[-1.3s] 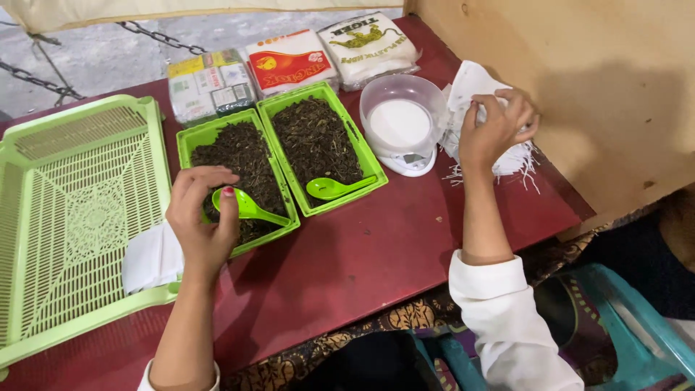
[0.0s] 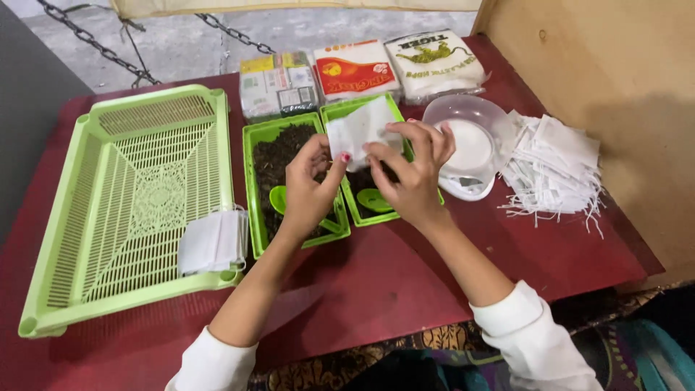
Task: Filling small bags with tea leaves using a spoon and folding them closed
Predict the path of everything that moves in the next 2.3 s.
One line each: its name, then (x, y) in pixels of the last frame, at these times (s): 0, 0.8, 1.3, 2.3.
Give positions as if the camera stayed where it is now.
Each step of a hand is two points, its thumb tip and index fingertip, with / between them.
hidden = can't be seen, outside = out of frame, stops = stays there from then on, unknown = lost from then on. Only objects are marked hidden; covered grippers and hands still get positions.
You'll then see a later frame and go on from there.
small white drawstring tea bag: (363, 131) (383, 142) (385, 144) (361, 160)
left hand: (346, 154)/(347, 145) (365, 175)/(350, 166) (376, 186)/(352, 130) (366, 179)/(360, 166)
right hand: (369, 155)/(370, 150) (409, 143)/(440, 97) (412, 143)/(427, 117) (386, 167)/(403, 118)

